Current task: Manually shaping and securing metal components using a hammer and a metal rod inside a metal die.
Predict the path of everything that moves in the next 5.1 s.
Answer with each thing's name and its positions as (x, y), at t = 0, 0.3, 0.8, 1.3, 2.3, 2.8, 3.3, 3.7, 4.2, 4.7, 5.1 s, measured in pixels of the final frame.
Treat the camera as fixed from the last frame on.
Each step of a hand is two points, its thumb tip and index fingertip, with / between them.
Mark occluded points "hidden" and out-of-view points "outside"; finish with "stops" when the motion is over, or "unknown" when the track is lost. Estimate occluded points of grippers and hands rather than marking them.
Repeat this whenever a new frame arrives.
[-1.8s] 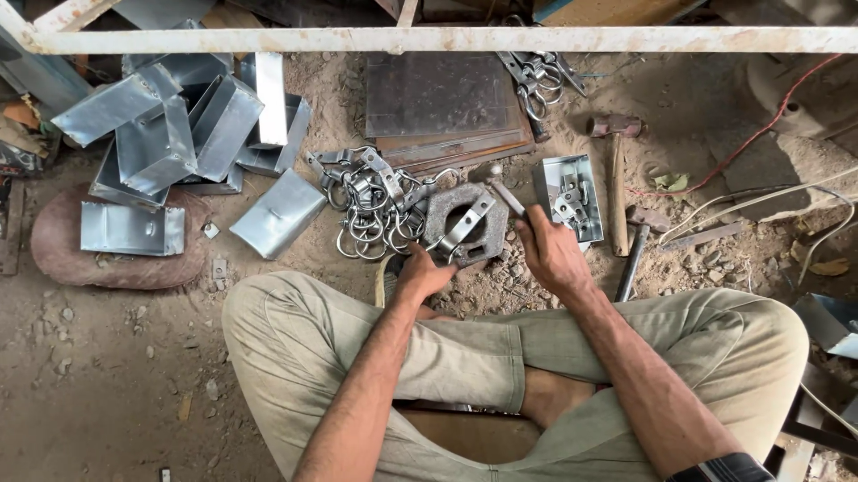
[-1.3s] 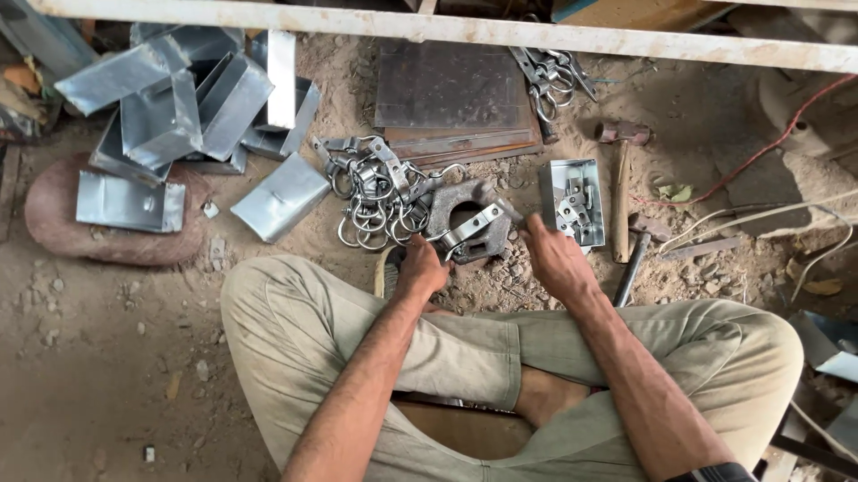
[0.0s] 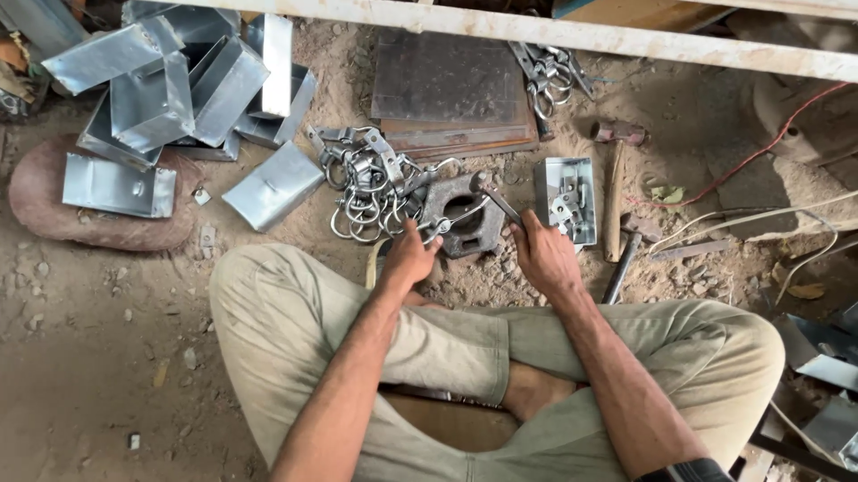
small ball-peen hammer with metal handle: (507, 210) (523, 203) (522, 192) (504, 224) (514, 204) (515, 207) (517, 228) (528, 196) (523, 200) (517, 218) (533, 211)
left hand: (439, 246)/(410, 223) (428, 234)/(413, 243) (446, 257)/(411, 227) (445, 264)/(409, 241) (436, 270)/(409, 235) (420, 251)/(414, 235) (433, 269)/(414, 234) (431, 268)/(411, 229) (455, 267)/(412, 234) (449, 266)/(418, 235) (445, 262)/(435, 224)
right hand: (514, 230)/(524, 232) (528, 222)/(533, 219) (528, 217)/(533, 213) (516, 238)/(519, 244) (521, 227)/(525, 229) (520, 226)/(527, 225) (515, 235)/(516, 237) (529, 222)/(533, 222) (527, 223)/(532, 227) (524, 236)/(530, 240) (538, 231)/(543, 214)

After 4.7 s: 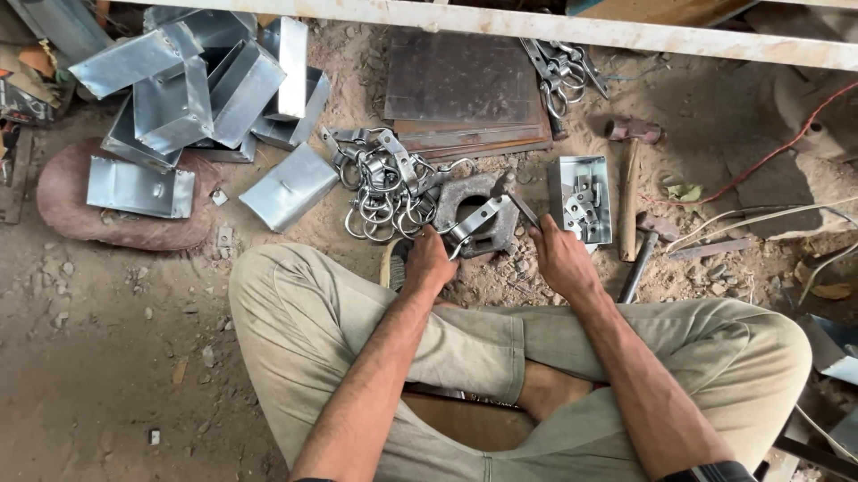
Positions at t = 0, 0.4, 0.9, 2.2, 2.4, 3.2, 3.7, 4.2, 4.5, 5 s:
small ball-peen hammer with metal handle: (527, 213) (543, 206) (539, 264) (555, 276) (555, 276) (555, 276) (555, 276) (555, 276) (555, 276) (563, 269)
steel hasp latch with ring: (468, 225) (474, 221) (489, 232) (493, 226) (493, 225) (499, 232) (493, 224) (484, 225) (432, 190) (463, 218)
small flat steel latch plate: hidden hidden hidden (528, 212) (529, 208) (532, 214) (522, 213) (548, 202) (577, 217) hidden
left hand: (458, 262)/(428, 231) (455, 258)/(445, 220) (490, 262)/(480, 234) (494, 230)/(480, 240) (494, 231)/(483, 239) (501, 242)/(489, 238) (493, 237)/(479, 250) (493, 234)/(482, 246) (445, 201)/(434, 195) (464, 229)/(438, 197)
right hand: (534, 231)/(540, 235) (548, 227)/(553, 209) (544, 258)/(548, 258) (521, 220)/(529, 210) (523, 217)/(525, 204) (543, 219)/(537, 204) (534, 216)/(532, 215) (555, 207)/(553, 207) (576, 219)/(584, 218) (547, 263)/(560, 278)

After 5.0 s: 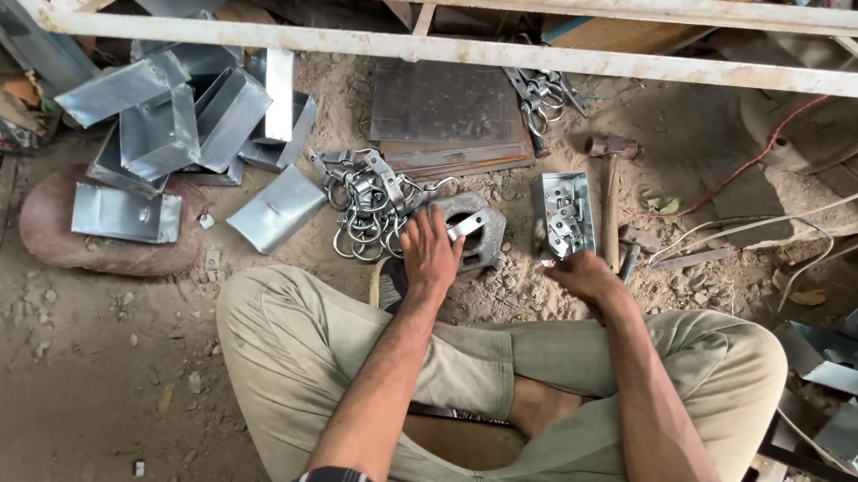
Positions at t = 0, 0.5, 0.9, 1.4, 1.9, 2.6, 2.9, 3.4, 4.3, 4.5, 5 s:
small ball-peen hammer with metal handle: (563, 277) (545, 189) (513, 220) (540, 208) (525, 204) (526, 194) (543, 170) (501, 183) (493, 208) (529, 182) (514, 182)
steel hasp latch with ring: (463, 229) (467, 231) (469, 232) (468, 227) (462, 234) (445, 215) (446, 213) (444, 218) (433, 212) stops
left hand: (464, 239)/(438, 208) (443, 253)/(422, 231) (441, 252)/(423, 227) (446, 251)/(425, 232) (432, 232)/(425, 238) (414, 222)/(413, 223) (417, 220)/(412, 222) (415, 218)/(410, 220) (405, 219)/(402, 221) stops
right hand: (546, 272)/(559, 286) (558, 214)/(560, 220) (532, 236)/(541, 245) (548, 221)/(542, 207) (537, 232)/(545, 225) (528, 217)/(525, 215) (538, 198)/(537, 192) (513, 209)/(516, 211) (506, 229)/(508, 231) (532, 205)/(530, 205) (520, 205)/(522, 209)

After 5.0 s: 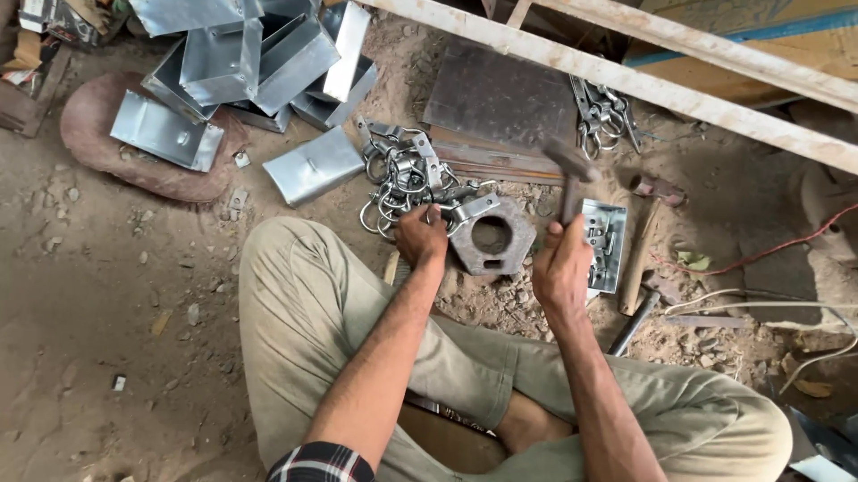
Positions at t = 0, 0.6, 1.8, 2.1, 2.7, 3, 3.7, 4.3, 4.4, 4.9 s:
small ball-peen hammer with metal handle: (567, 201) (556, 208) (533, 235) (533, 235) (534, 232) (563, 210) (561, 201) (575, 195) (567, 197) (550, 213)
left hand: (439, 208)/(431, 210) (442, 207)/(435, 209) (443, 215)/(445, 220) (464, 216)/(453, 219) (468, 227)/(458, 229) (468, 222)/(457, 229) (466, 224)/(456, 230) (469, 227)/(459, 230) (468, 230)/(458, 229) (474, 233)/(463, 234)
right hand: (556, 225)/(556, 229) (545, 236)/(550, 226) (537, 254)/(536, 263) (535, 254)/(535, 264) (537, 249)/(535, 259) (557, 239)/(555, 239) (555, 228)/(552, 232) (560, 223)/(567, 221) (555, 227)/(563, 217) (551, 237)/(553, 237)

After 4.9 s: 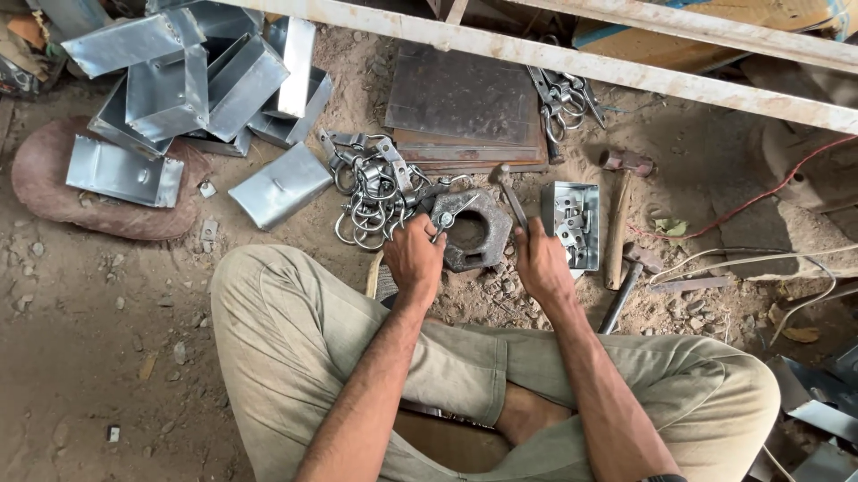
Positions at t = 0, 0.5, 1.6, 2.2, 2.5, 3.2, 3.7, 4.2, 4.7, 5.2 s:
small ball-peen hammer with metal handle: (516, 208) (525, 224) (496, 231) (496, 231) (498, 232) (528, 196) (509, 201) (514, 241) (510, 242) (496, 228)
left hand: (445, 237)/(434, 240) (443, 245)/(433, 245) (447, 255)/(424, 224) (450, 254)/(428, 226) (438, 233)/(422, 218) (416, 224)/(417, 219) (420, 226)/(419, 222) (425, 228)/(424, 226) (422, 233)/(414, 229) (420, 227)/(424, 226)
right hand: (521, 231)/(523, 231) (524, 238)/(523, 241) (502, 250)/(504, 253) (502, 250)/(506, 251) (501, 251)/(508, 248) (524, 226)/(525, 221) (510, 231)/(519, 216) (512, 251)/(521, 248) (500, 262)/(513, 244) (498, 249)/(504, 250)

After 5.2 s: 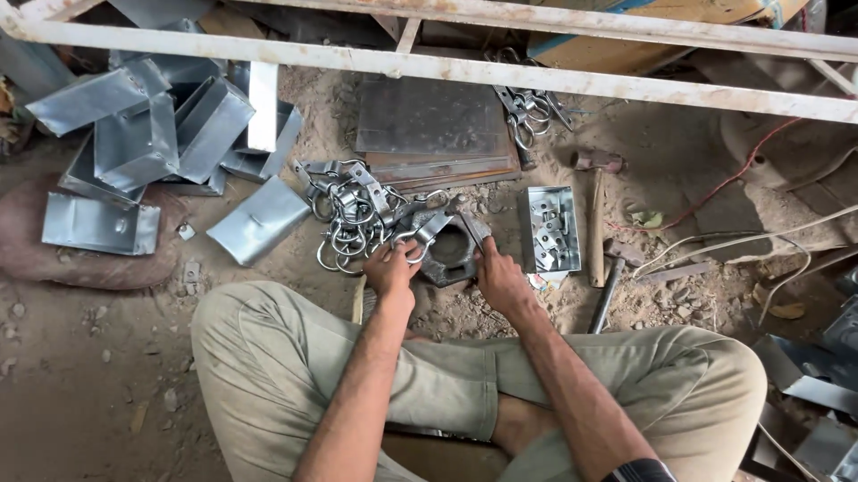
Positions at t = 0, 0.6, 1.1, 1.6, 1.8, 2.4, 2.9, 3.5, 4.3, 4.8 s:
small ball-peen hammer with metal handle: (473, 232) (482, 236) (488, 247) (480, 243) (477, 241) (484, 249) (472, 265) (474, 261) (474, 261) (477, 269)
steel hasp latch with ring: (425, 234) (426, 234) (428, 237) (428, 237) (428, 237) (429, 231) (424, 231) (427, 225) (429, 215) (431, 223)
left hand: (399, 242)/(403, 240) (453, 241)/(437, 218) outside (523, 289)/(533, 259) (451, 264)/(435, 202) (421, 264)/(408, 223) (423, 258)/(397, 222) (425, 252)/(405, 226) (412, 247)/(402, 215) (430, 259)/(405, 220)
right hand: (477, 252)/(484, 252) (489, 250)/(492, 225) (489, 249)/(489, 220) (471, 253)/(472, 235) (477, 249)/(480, 213) (484, 250)/(495, 222) (465, 275)/(483, 238) outside (483, 251)/(495, 226) (467, 275)/(491, 251)

